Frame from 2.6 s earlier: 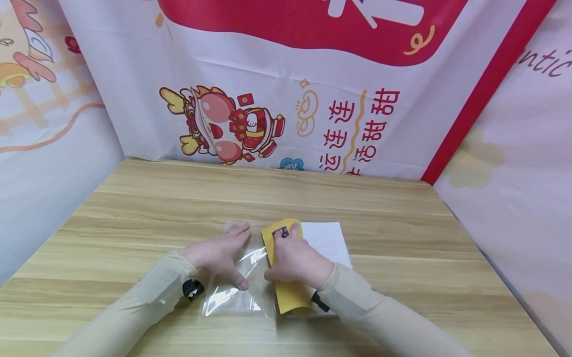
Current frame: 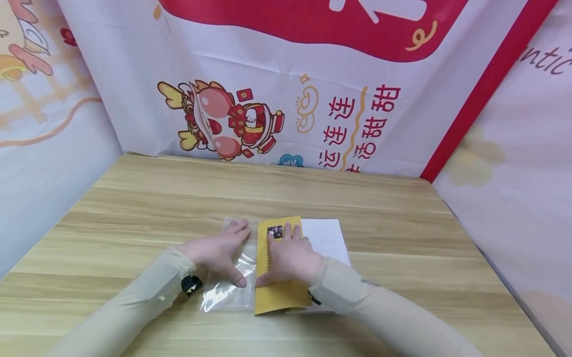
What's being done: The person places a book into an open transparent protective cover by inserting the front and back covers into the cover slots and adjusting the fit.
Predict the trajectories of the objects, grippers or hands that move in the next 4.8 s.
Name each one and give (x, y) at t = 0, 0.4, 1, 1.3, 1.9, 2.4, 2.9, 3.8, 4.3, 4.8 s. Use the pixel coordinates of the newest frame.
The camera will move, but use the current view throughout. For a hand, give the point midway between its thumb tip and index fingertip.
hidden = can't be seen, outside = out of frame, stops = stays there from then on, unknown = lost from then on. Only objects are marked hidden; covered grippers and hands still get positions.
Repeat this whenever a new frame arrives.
right hand: (260, 257) (259, 257) (257, 255) (257, 254) (277, 239) (284, 250) stops

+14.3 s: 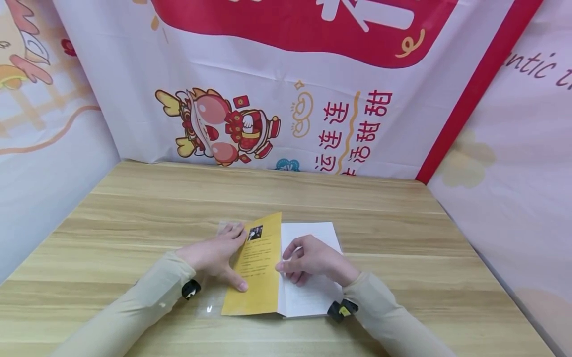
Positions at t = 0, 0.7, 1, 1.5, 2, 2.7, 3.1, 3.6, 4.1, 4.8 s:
right hand: (277, 264) (277, 258) (278, 260) (277, 260) (279, 254) (277, 255) (276, 255) (277, 246) stops

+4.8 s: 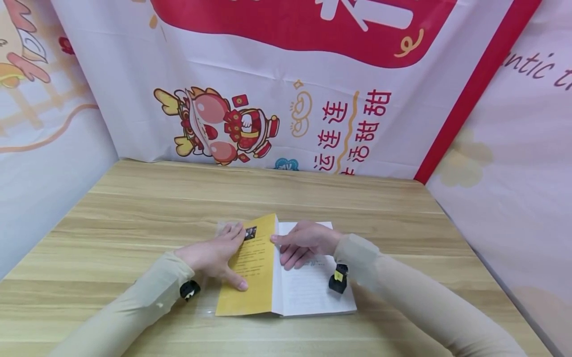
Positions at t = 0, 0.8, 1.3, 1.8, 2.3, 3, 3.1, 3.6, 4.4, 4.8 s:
right hand: (272, 245) (271, 249) (273, 250) (271, 251) (269, 251) (268, 252) (268, 252) (267, 253) (269, 261) (268, 264)

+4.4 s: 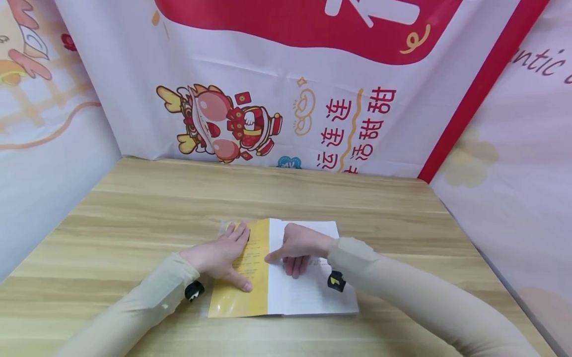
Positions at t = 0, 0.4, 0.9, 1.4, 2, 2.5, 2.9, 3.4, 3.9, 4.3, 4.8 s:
right hand: (272, 260) (271, 263) (270, 263) (267, 263) (264, 263) (260, 263) (263, 266) (261, 267) (270, 257) (297, 235) (323, 240)

